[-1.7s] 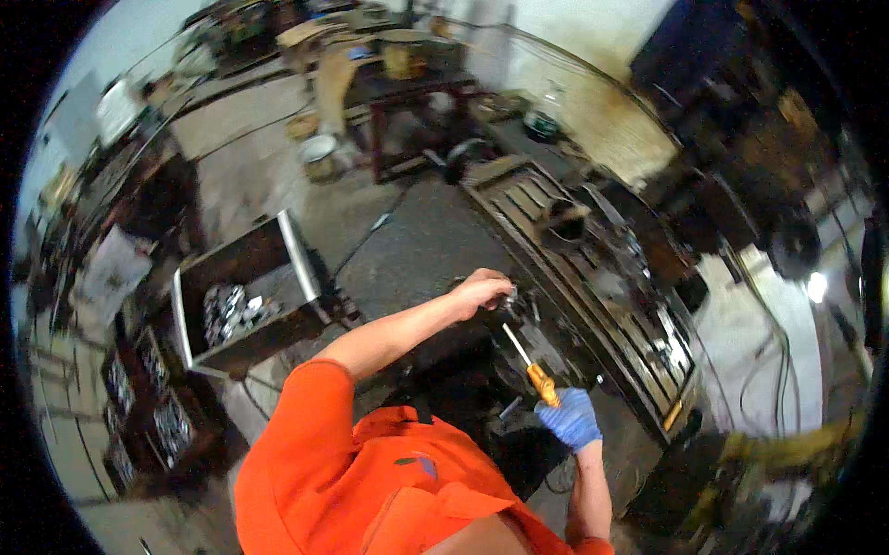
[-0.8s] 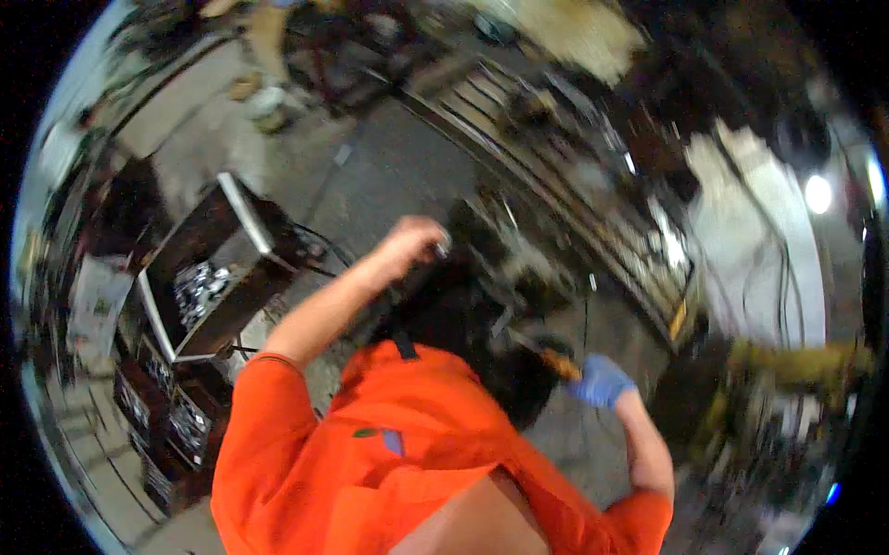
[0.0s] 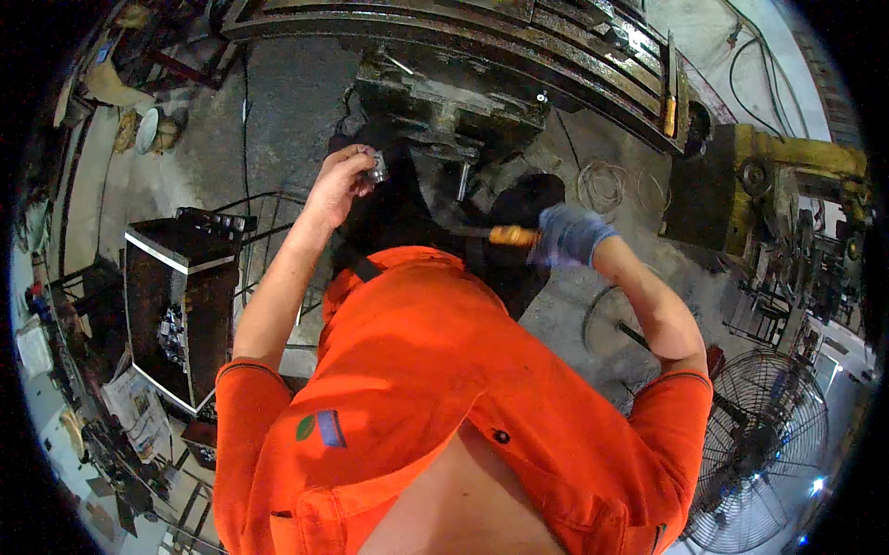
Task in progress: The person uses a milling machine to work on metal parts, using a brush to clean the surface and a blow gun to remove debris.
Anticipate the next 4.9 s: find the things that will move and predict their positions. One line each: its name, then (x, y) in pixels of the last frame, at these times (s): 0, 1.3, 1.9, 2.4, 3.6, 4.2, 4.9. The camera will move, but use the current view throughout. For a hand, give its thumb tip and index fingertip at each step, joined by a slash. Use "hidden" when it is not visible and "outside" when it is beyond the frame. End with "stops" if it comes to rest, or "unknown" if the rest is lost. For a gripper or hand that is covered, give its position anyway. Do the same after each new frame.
metal file with orange handle: (500, 234) (551, 92) stops
small shiny metal part: (376, 168) outside outside outside outside hidden hidden
left hand: (368, 160)/(374, 156) outside outside outside outside outside outside
right hand: (532, 264)/(552, 248) (556, 117)/(564, 114) (779, 141)/(782, 126) unknown

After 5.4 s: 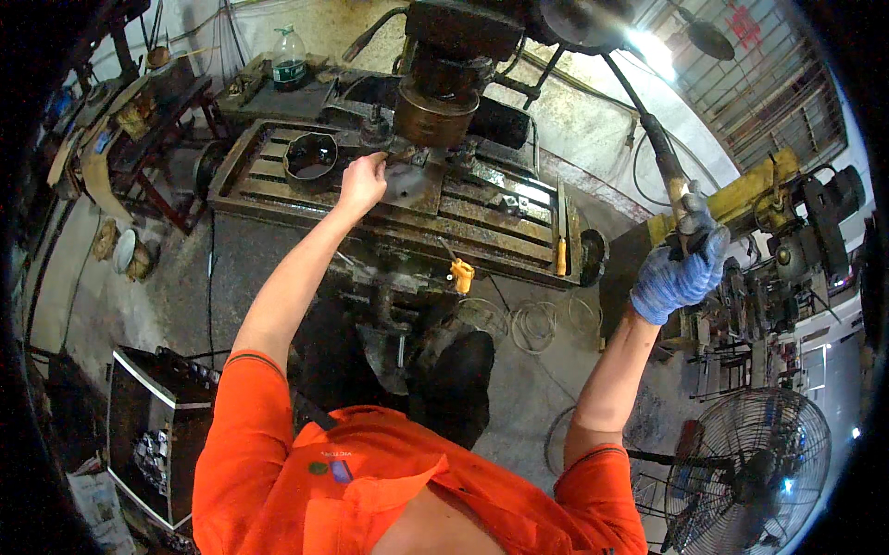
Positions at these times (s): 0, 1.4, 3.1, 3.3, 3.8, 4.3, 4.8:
metal file with orange handle: (458, 268) (458, 268) (458, 268) (458, 268) (503, 233) (427, 187) (458, 243)
wooden-handled brush: (386, 157) (396, 173) (306, 146) (307, 151) (308, 159) stops
milling machine feed lever: (663, 150) (656, 165) (760, 74) stops
left hand: (383, 163)/(385, 156) (369, 177)/(373, 177) (293, 158)/(290, 150) (298, 172)/(296, 163) (205, 221)/(201, 213) (144, 287)/(140, 281) (143, 435)/(132, 422)
right hand: (718, 233)/(690, 214) (690, 234)/(678, 211) (599, 262)/(597, 249) (473, 289)/(475, 285) (473, 267)/(494, 253) (434, 214)/(454, 214) (470, 279)/(484, 279)

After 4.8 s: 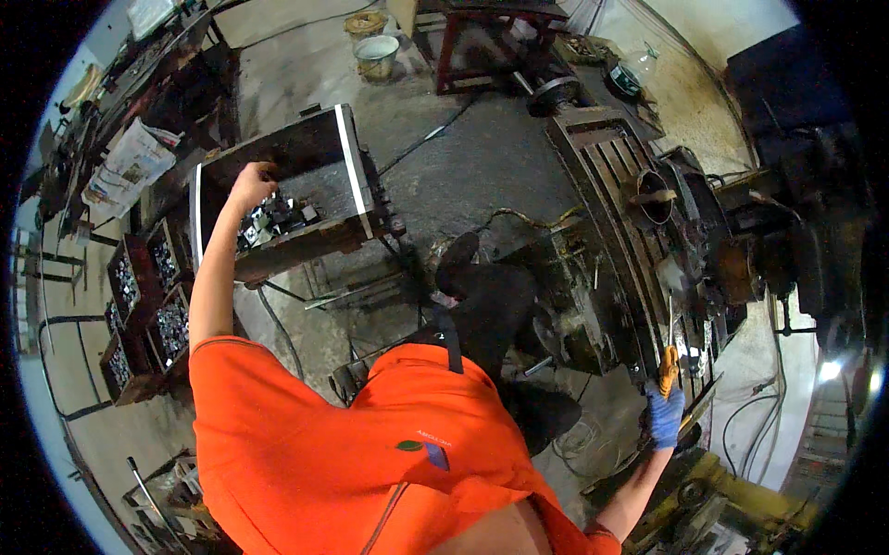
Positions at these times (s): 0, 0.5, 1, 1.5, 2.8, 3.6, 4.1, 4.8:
metal file with orange handle: (670, 357) (650, 359) (643, 358) (610, 357) (669, 344) (637, 364) (659, 372) (659, 372)
small shiny metal part: hidden hidden hidden hidden (612, 242) (675, 273) (690, 266) (687, 266)
left hand: (268, 183)/(270, 164) (288, 207)/(288, 189) (276, 199)/(281, 196) (283, 192)/(284, 181) (614, 241)/(613, 231) (672, 270)/(675, 266) (682, 268)/(683, 247) (682, 268)/(681, 249)
right hand: (648, 383)/(651, 390) (627, 389)/(630, 390) (618, 390)/(624, 394) (586, 387)/(596, 385) (639, 362)/(639, 377) (618, 368)/(620, 375) (747, 448)/(753, 443) (785, 507)/(786, 486)

